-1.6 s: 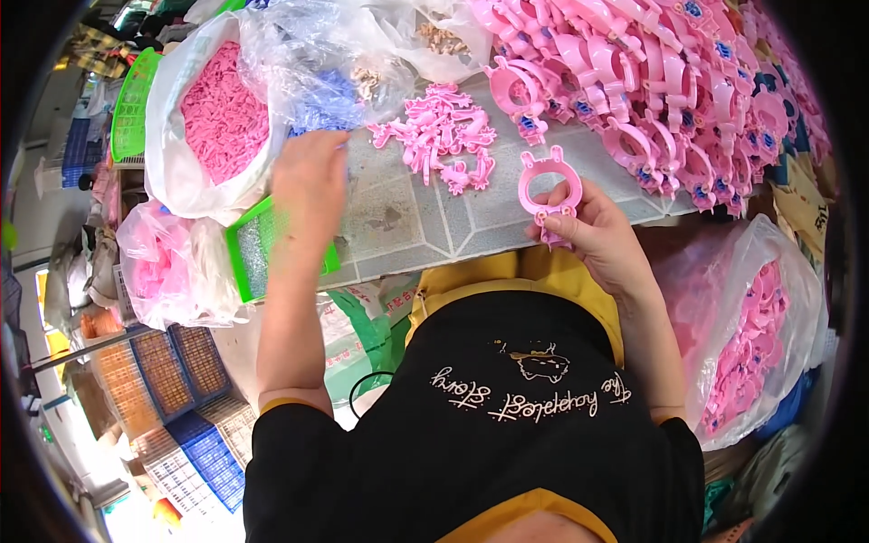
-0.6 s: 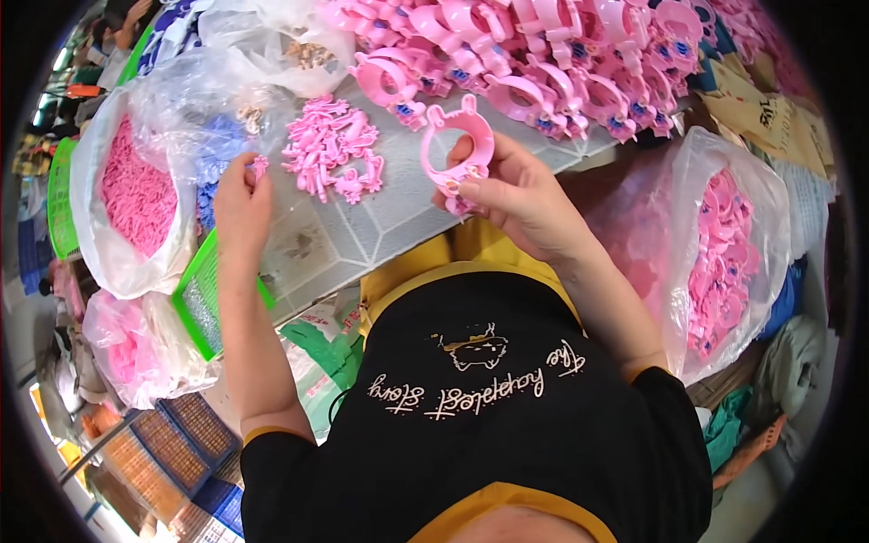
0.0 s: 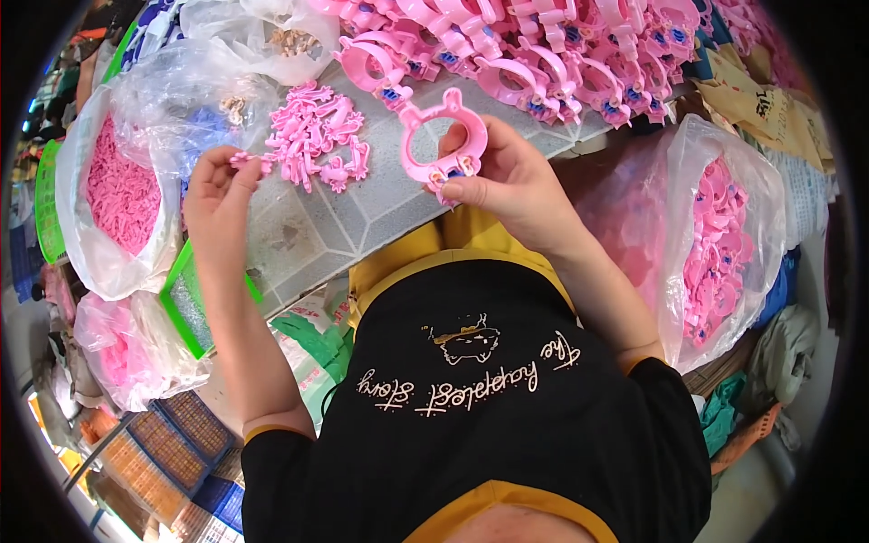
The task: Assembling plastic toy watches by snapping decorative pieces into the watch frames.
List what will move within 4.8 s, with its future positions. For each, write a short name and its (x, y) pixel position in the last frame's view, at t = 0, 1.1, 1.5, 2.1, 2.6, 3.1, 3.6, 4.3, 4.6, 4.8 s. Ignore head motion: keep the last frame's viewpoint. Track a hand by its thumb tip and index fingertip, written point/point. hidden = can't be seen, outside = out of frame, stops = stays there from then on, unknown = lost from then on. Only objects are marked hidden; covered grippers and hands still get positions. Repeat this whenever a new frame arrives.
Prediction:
pink bear-shaped watch frame: (443, 144) (407, 265) (403, 266) (421, 176) (410, 170) (399, 228) (413, 212) (455, 92) stops
small pink plastic piece: (248, 160) (392, 188) (404, 194) hidden hidden hidden hidden hidden hidden hidden
small pink plastic piece: hidden hidden hidden (261, 164) (259, 166) (404, 182) (400, 173) hidden hidden hidden
left hand: (254, 164)/(247, 146) (382, 204)/(382, 182) (383, 207)/(383, 197) (241, 172)/(239, 156) (255, 170)/(254, 154) (390, 202)/(388, 178) (397, 202)/(398, 186) (378, 184)/(374, 168) (390, 177)/(390, 168) (393, 201)/(396, 193)
right hand: (447, 188)/(440, 139) (436, 247)/(421, 231) (434, 247)/(423, 228) (439, 199)/(418, 145) (446, 188)/(430, 142) (438, 234)/(408, 215) (438, 232)/(408, 206) (482, 117)/(491, 90) (490, 119)/(505, 83) (528, 121)/(553, 83)

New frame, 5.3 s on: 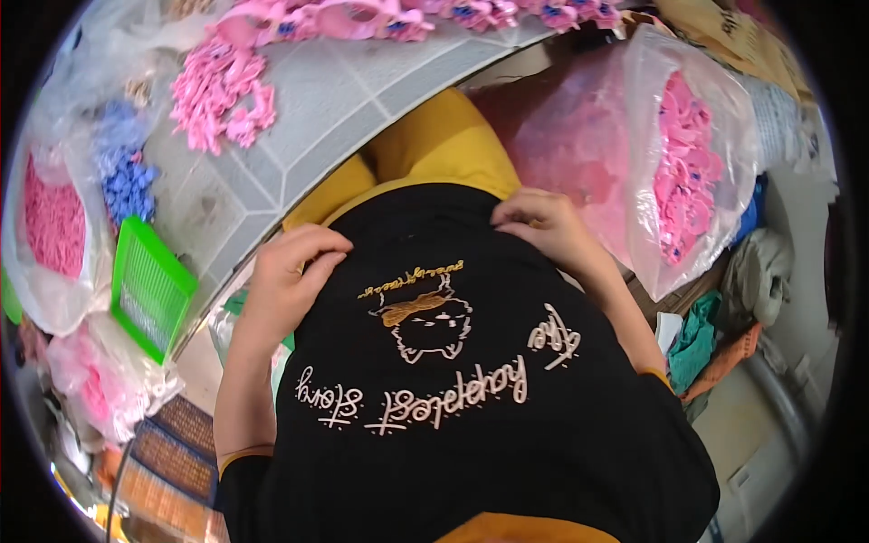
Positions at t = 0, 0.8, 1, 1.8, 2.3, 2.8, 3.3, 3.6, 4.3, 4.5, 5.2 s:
pink bear-shaped watch frame: hidden hidden hidden hidden hidden outside hidden (572, 113) (316, 24) (315, 29) (323, 35)
small blue decorative insert: hidden hidden hidden hidden hidden hidden hidden hidden (165, 176) (170, 156) (326, 69)
left hand: (335, 253)/(339, 242) (323, 320)/(328, 298) (340, 327)/(339, 302) (316, 301)/(316, 287) (300, 255)/(312, 246) (323, 231)/(325, 221) (353, 197)/(354, 175) (142, 200)/(142, 185) (165, 181)/(154, 172) (174, 168)/(163, 149) (308, 93)/(300, 64)
right hand: (499, 227)/(496, 218) (495, 240)/(481, 224) (476, 228)/(462, 211) (472, 246)/(465, 235) (657, 93)/(648, 60) outside unknown

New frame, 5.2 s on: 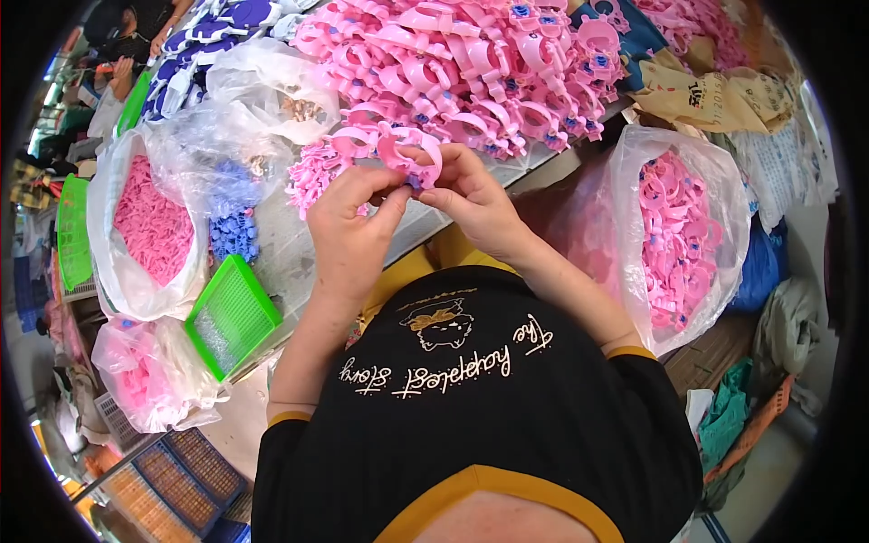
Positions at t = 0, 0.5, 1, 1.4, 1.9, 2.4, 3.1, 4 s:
pink bear-shaped watch frame: (411, 159) (404, 164) (444, 142) (411, 179) (400, 166) (405, 170) (398, 189) (389, 179)
small blue decorative insert: (413, 181) (408, 196) (456, 173) (427, 208) (409, 196) (416, 198) (413, 208) (403, 200)
left hand: (401, 193)/(398, 175) (395, 183)/(359, 159) (213, 161)/(214, 152) (259, 155)/(259, 156) (379, 206)/(374, 190) (396, 202)/(393, 189) (367, 183)/(365, 172) (306, 140)/(311, 129)
right hand: (421, 194)/(416, 157) (416, 201)/(412, 165) (472, 170)/(459, 140) (440, 202)/(423, 176) (423, 192)/(405, 168) (431, 199)/(415, 171) (423, 198)/(408, 186) (413, 186)/(398, 181)

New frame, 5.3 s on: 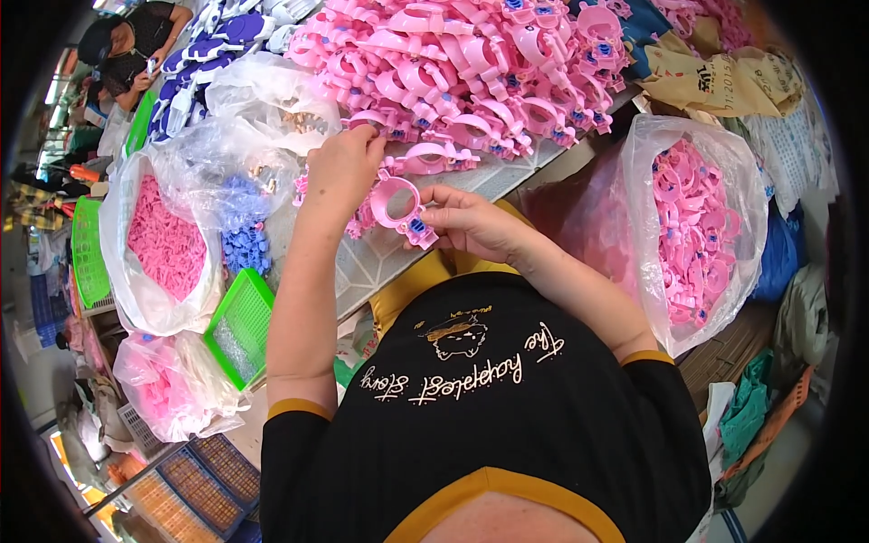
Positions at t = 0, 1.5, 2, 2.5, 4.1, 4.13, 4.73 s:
pink watch frame with blue insert: (367, 126) hidden (358, 168) stops
tiny beige pin: hidden (379, 147) (413, 210) hidden hidden hidden hidden
left hand: (381, 141)/(372, 140) (363, 148)/(365, 138) (398, 218)/(402, 207) (393, 215)/(406, 203) (207, 231)/(205, 224) (206, 232)/(204, 225) (340, 236)/(338, 221)
right hand: (423, 212)/(405, 204) (429, 206)/(408, 198) (428, 198)/(402, 194) (432, 191)/(401, 198) (400, 214)/(394, 199) stops

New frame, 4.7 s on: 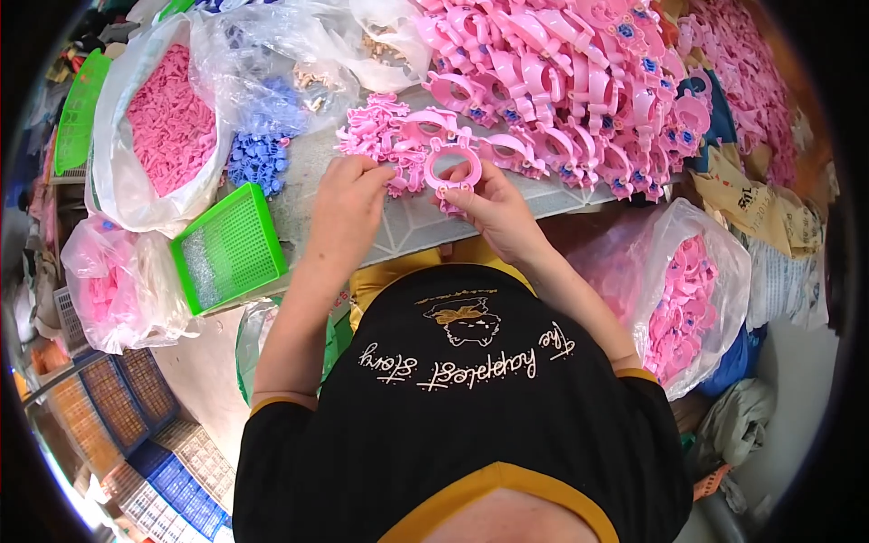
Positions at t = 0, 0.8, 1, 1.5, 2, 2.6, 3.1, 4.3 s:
pink bear-shaped watch frame: (452, 172) (428, 241) (423, 253) (425, 253) (409, 221) (441, 177) (416, 205) (444, 198)
small pink plastic piece: hidden hidden hidden hidden hidden (356, 160) (349, 142) (425, 183)
left hand: (378, 187)/(383, 171) (398, 204)/(410, 187) (405, 211)/(418, 195) (407, 213)/(416, 195) (380, 183)/(384, 172) (362, 174)/(351, 160) (354, 162)/(356, 145) (411, 200)/(415, 183)
right hand: (449, 193)/(452, 177) (455, 231)/(444, 215) (449, 242)/(439, 228) (449, 247)/(440, 230) (444, 231)/(429, 210) (463, 204)/(464, 162) (455, 209)/(435, 194) (452, 221)/(425, 204)

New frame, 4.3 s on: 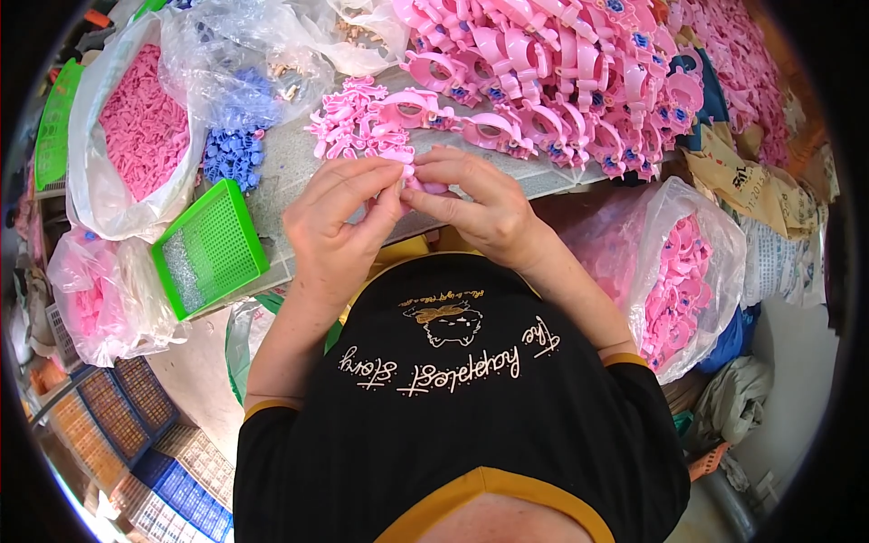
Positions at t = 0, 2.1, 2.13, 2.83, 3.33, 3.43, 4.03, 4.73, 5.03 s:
pink bear-shaped watch frame: (426, 183) outside outside hidden hidden hidden hidden hidden hidden
pink bear-shaped watch frame: hidden (730, 73) (730, 73) (683, 56) hidden hidden (392, 156) (403, 141) (396, 140)
small blue decorative insert: hidden hidden hidden hidden hidden hidden hidden (359, 158) (404, 171)
left hand: (392, 187)/(395, 168) (410, 207)/(413, 198) (408, 206)/(411, 198) (400, 225)/(399, 218) (311, 169)/(308, 154) (310, 158)/(307, 140) (257, 158)/(250, 152) (354, 168)/(355, 141) (384, 185)/(395, 162)
right hand: (437, 207)/(407, 191) outside outside (674, 52)/(672, 47) (755, 48)/(761, 49) unknown

